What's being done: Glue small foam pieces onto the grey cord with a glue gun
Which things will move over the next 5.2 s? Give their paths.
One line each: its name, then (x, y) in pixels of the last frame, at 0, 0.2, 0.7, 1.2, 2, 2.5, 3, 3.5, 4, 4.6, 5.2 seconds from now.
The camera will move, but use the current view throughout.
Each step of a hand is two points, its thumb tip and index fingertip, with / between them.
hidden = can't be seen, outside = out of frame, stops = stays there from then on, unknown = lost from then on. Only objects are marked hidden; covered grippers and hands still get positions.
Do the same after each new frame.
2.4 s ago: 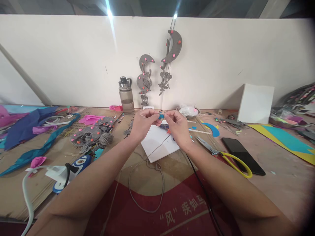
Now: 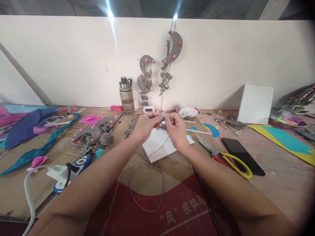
small blue foam piece: (163, 119) (162, 120) (163, 118) (160, 118) (154, 119) (150, 121) stops
blue hot glue gun: (164, 127) (164, 127) (164, 127) (164, 127) (169, 128) (173, 118) (165, 125) (165, 125) (165, 125) (166, 125) (168, 123)
left hand: (165, 118)/(163, 119) (164, 118)/(163, 120) (163, 116)/(162, 117) (160, 115)/(159, 116) (152, 117)/(153, 117) (150, 121)/(149, 119) stops
right hand: (165, 118)/(166, 120) (164, 119)/(166, 121) (167, 117)/(167, 120) (165, 118)/(165, 118) (169, 133)/(172, 134) (169, 129)/(169, 122) (162, 130)/(162, 127) (163, 131)/(163, 129) (162, 131)/(163, 128) (163, 130)/(163, 127) (164, 129)/(164, 131)

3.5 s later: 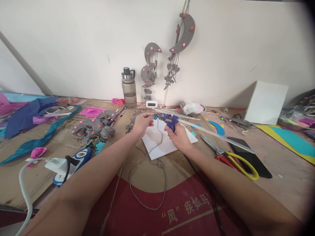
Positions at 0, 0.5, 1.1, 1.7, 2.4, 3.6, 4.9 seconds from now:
small blue foam piece: (155, 117) (155, 118) (155, 117) (155, 118) (158, 119) (158, 123) (166, 126)
blue hot glue gun: (170, 121) (170, 121) (171, 120) (173, 119) (179, 120) (178, 120) hidden
left hand: (156, 117)/(155, 116) (156, 116)/(155, 116) (156, 116)/(155, 116) (155, 117)/(154, 116) (157, 118)/(157, 117) (157, 121)/(156, 122) (167, 124)/(165, 125)
right hand: (167, 127)/(167, 125) (166, 127)/(166, 124) (167, 126)/(167, 123) (168, 125)/(168, 127) (173, 124)/(174, 123) (175, 123)/(182, 128) (169, 124)/(168, 126)

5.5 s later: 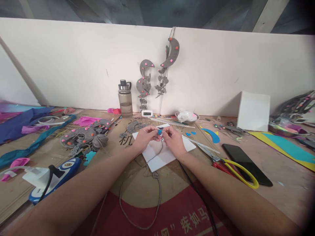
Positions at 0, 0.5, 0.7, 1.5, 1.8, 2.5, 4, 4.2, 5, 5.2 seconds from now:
small blue foam piece: (160, 132) (161, 133) (157, 130) (149, 123) hidden hidden (157, 133) (155, 130) stops
grey cord: (149, 168) (149, 169) (149, 168) (149, 167) (149, 168) (149, 168) (149, 167) (149, 168) (147, 182) (147, 173)
left hand: (160, 131)/(159, 131) (162, 131)/(162, 132) (158, 128)/(157, 130) (149, 122)/(150, 120) (152, 123)/(153, 122) (158, 129)/(158, 128) (158, 128)/(157, 128) (157, 129)/(154, 129) (151, 125)/(149, 126) (153, 126)/(149, 125)
right hand: (163, 131)/(163, 134) (163, 132)/(162, 133) (163, 132)/(162, 132) (159, 133)/(157, 137) (160, 132)/(158, 133) (161, 130)/(161, 132) (161, 133)/(159, 133) (157, 137)/(156, 138) (137, 171)/(141, 167) (140, 160)/(140, 161)

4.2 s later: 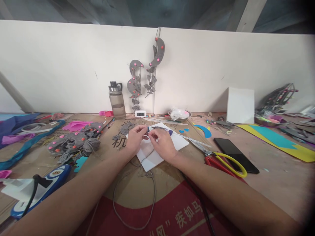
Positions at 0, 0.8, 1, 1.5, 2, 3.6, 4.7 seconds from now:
small blue foam piece: (148, 130) (148, 130) (149, 130) (149, 130) hidden hidden (142, 127)
grey cord: (143, 168) (141, 183) (140, 174) (143, 169) (142, 168) (143, 168) (143, 165)
left hand: (149, 128)/(147, 129) (143, 125)/(142, 126) (145, 126)/(141, 125) (148, 129)/(148, 128) (150, 130)/(150, 129) (150, 132)/(150, 130) (143, 127)/(141, 127)
right hand: (150, 136)/(149, 137) (130, 172)/(135, 168) (132, 161)/(133, 162) (151, 132)/(155, 128) (152, 132)/(153, 133) (153, 132)/(153, 131) (163, 132)/(166, 132)

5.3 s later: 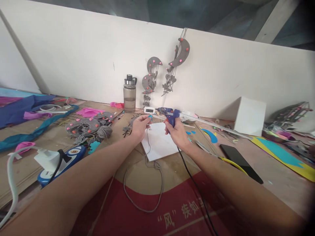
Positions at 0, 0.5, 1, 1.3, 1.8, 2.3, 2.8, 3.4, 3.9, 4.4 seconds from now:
blue hot glue gun: (170, 115) (169, 119) (167, 123) stops

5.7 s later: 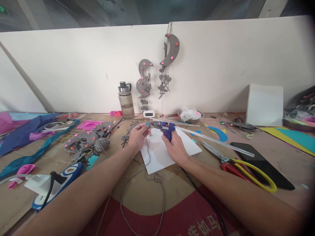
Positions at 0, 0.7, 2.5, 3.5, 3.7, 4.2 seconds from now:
small blue foam piece: (148, 124) (148, 123) hidden (161, 130) stops
blue hot glue gun: (166, 128) (166, 128) hidden (162, 135) stops
left hand: (149, 125)/(148, 125) (149, 125)/(148, 125) (156, 128)/(158, 126) (162, 130)/(160, 129) stops

